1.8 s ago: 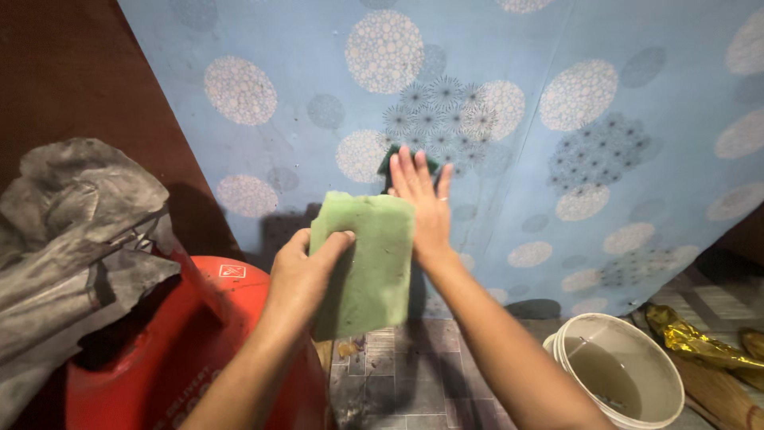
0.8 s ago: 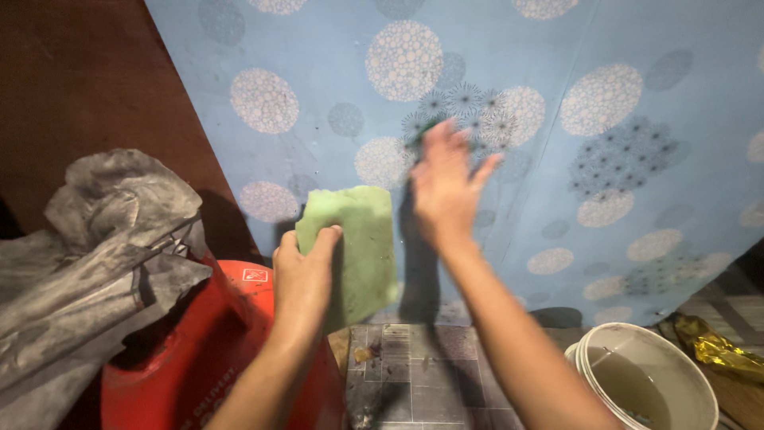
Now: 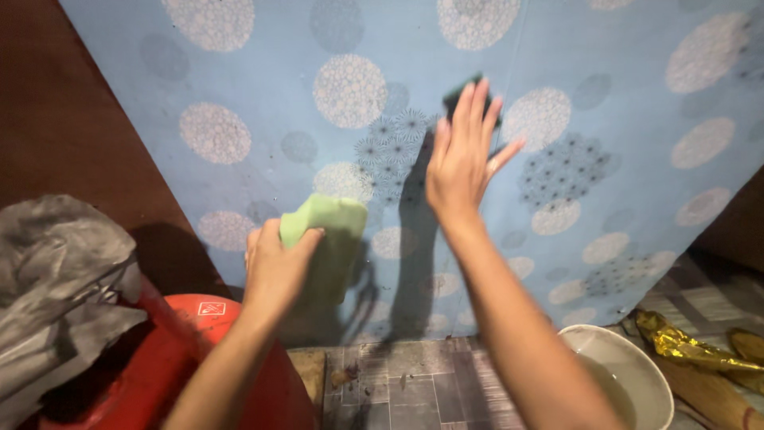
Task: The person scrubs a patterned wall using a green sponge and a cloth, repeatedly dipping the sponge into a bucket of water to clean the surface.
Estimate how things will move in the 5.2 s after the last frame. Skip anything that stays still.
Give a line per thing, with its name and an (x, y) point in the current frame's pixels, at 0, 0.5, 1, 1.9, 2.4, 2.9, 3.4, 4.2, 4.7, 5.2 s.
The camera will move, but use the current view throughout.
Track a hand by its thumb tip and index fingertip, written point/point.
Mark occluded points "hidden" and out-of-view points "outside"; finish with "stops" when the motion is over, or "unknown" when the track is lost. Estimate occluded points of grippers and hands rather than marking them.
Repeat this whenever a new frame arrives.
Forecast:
light green sponge cloth: (322, 248) (323, 252) (323, 248) (312, 238) (314, 241) (317, 243) (338, 252) (345, 258) (355, 276) (356, 272)
dark green scouring pad: (472, 104) (476, 91) (475, 138) (395, 99) (423, 48) (441, 204) (474, 229) (468, 160) (461, 221) (468, 214)
left hand: (316, 230)/(291, 226) (313, 226)/(293, 228) (308, 220)/(295, 226) (290, 212)/(287, 221) (294, 216)/(286, 225) (295, 213)/(289, 220) (323, 225)/(310, 234) (332, 231)/(320, 240) (353, 251)/(330, 248) (352, 246)/(332, 247)
right hand: (440, 141)/(469, 105) (455, 134)/(470, 96) (463, 145)/(478, 107) (394, 124)/(405, 82) (416, 75)/(429, 30) (415, 220)/(430, 182) (444, 246)/(469, 213) (452, 178)/(454, 142) (438, 234)/(444, 198) (441, 223)/(452, 190)

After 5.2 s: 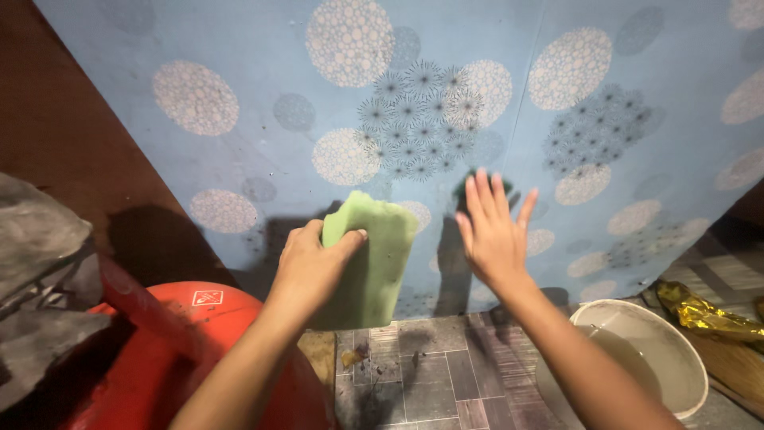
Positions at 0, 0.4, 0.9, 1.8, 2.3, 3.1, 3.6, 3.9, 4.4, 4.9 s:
light green sponge cloth: (363, 262) (361, 261) (358, 263) (356, 263) (356, 274) (276, 225) (248, 220) (239, 219) (246, 222) (257, 221)
dark green scouring pad: (486, 193) (486, 207) (484, 207) (483, 169) (525, 55) (393, 114) (444, 72) (306, 134) (311, 152) (367, 155)
left hand: (357, 234)/(336, 234) (353, 235)/(331, 230) (354, 232)/(333, 233) (351, 236)/(331, 235) (349, 239)/(326, 239) (248, 205)/(222, 229) (220, 205)/(195, 240) (215, 204)/(196, 238) (221, 207)/(202, 241) (232, 208)/(210, 238)
right hand: (456, 204)/(468, 167) (457, 215)/(467, 178) (455, 216)/(468, 179) (455, 201)/(475, 163) (476, 105)/(524, 64) (370, 150)/(385, 108) (417, 104)/(443, 60) (307, 161)/(295, 124) (319, 185)/(298, 157) (359, 162)/(348, 123)

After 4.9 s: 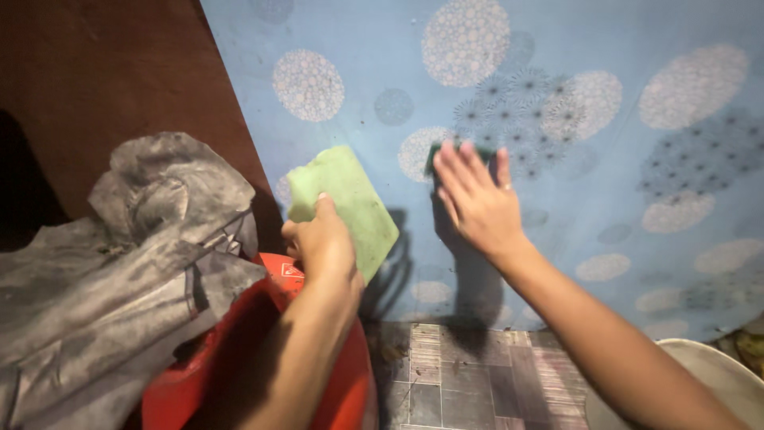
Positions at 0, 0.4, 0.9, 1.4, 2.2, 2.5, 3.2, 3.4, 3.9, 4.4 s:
light green sponge cloth: (343, 213) (348, 219) (343, 213) (343, 212) (337, 214) (337, 211) (333, 209) (333, 209) (359, 230) (403, 240)
dark green scouring pad: (460, 161) (473, 172) (511, 65) (501, 45) (465, 80) (465, 51) (450, 45) (408, 114) (348, 135) (437, 171)
left hand: (326, 198)/(296, 223) (331, 197)/(304, 222) (327, 198)/(302, 226) (326, 200)/(293, 230) (322, 201)/(318, 231) (318, 199)/(297, 225) (310, 199)/(293, 227) (310, 196)/(302, 217) (331, 215)/(334, 227) (395, 225)/(383, 213)
right hand: (449, 167)/(448, 129) (459, 178)/(454, 147) (472, 116)/(491, 70) (464, 90)/(487, 37) (475, 99)/(470, 53) (462, 89)/(466, 41) (432, 95)/(423, 49) (418, 149)/(402, 104) (367, 145)/(333, 115) (447, 183)/(444, 161)

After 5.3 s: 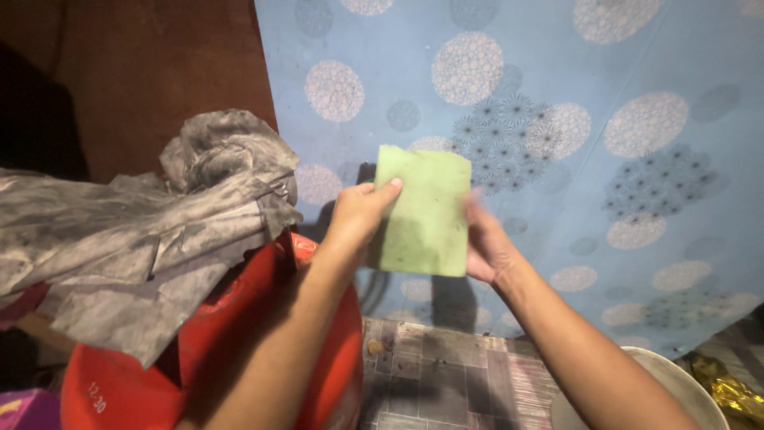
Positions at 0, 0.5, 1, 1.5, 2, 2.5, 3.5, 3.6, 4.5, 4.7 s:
light green sponge cloth: (421, 211) (558, 27) (402, 157) (487, 129) (448, 199) (571, 71) (520, 167) (467, 208) (402, 192) (456, 243)
dark green scouring pad: (375, 173) (340, 173) (333, 172) (334, 167) (335, 172) (365, 183) (322, 182) (321, 182) hidden hidden
left hand: (399, 181)/(403, 190) (346, 160)/(347, 163) (337, 159)/(336, 155) (336, 162)/(333, 155) (337, 168)/(334, 160) (364, 176)/(367, 170) (359, 178)/(354, 189) (356, 180)/(343, 195) (334, 169)/(331, 171) (339, 172)/(331, 177)
right hand: (452, 191)/(414, 194) (532, 70)/outside (394, 168)/(386, 134) (475, 146)/(482, 110) (445, 215)/(423, 185) (566, 102)/(576, 42) (510, 216)/(535, 152) (462, 247)/(468, 189) (396, 213)/(381, 186) (437, 265)/(426, 245)

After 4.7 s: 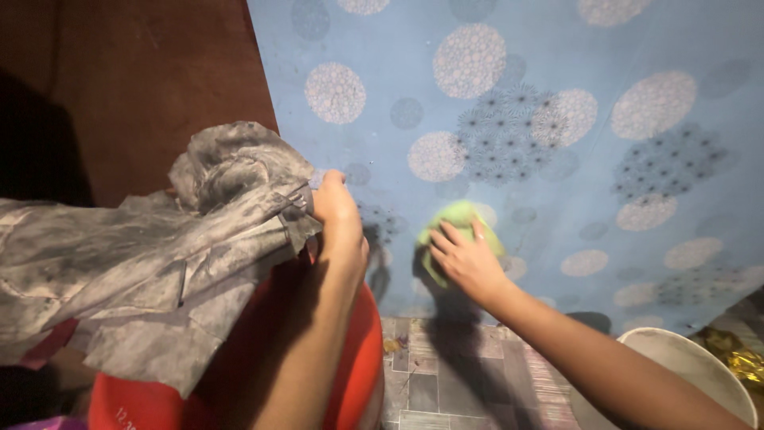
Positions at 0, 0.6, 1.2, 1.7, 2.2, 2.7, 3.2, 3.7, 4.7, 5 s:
light green sponge cloth: (461, 240) (453, 206) (436, 241) (412, 235) (404, 234) (397, 234) (391, 236) (399, 246) (387, 241) (383, 259)
dark green scouring pad: hidden (389, 192) (417, 104) (449, 3) (397, 8) (376, 66) (364, 107) (382, 120) (409, 91) (450, 114)
left hand: (338, 176)/(331, 181) (382, 151)/(374, 180) (436, 207)/(432, 205) (405, 198)/(389, 186) (399, 202)/(376, 191) (376, 188)/(353, 181) (367, 191)/(336, 179) (368, 202)/(336, 180) (373, 205)/(346, 180) (375, 226)/(349, 222)
right hand: (443, 263)/(431, 244) (476, 209)/(450, 197) (446, 194)/(426, 194) (449, 49)/(454, 32) (400, 65)/(390, 19) (390, 85)/(364, 47) (384, 110)/(351, 86) (383, 138)/(357, 112) (401, 123)/(380, 91) (446, 132)/(430, 116)

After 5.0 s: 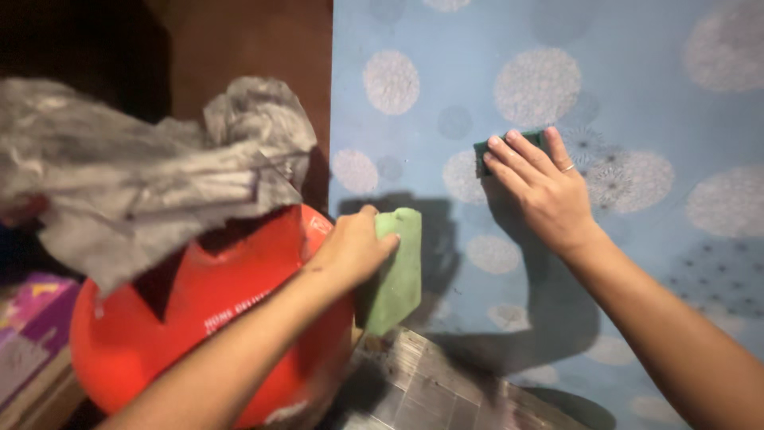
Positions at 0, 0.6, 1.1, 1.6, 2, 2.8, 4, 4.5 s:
light green sponge cloth: (392, 270) (394, 270) (419, 290) (436, 291) (427, 283) stops
dark green scouring pad: (511, 153) (624, 174) (663, 214) (548, 247) (539, 247) (521, 277) (518, 273) (525, 274)
left hand: (394, 236)/(374, 222) (405, 238)/(388, 222) (436, 260)/(426, 242) (455, 265)/(449, 243) (448, 262)/(441, 243) (447, 267)/(447, 244) stops
right hand: (500, 170)/(489, 148) (616, 191)/(622, 181) (646, 222)/(666, 211) (516, 238)/(566, 245) (520, 234)/(558, 248) (508, 268)/(536, 280) (495, 259)/(525, 268) (498, 270)/(524, 272)

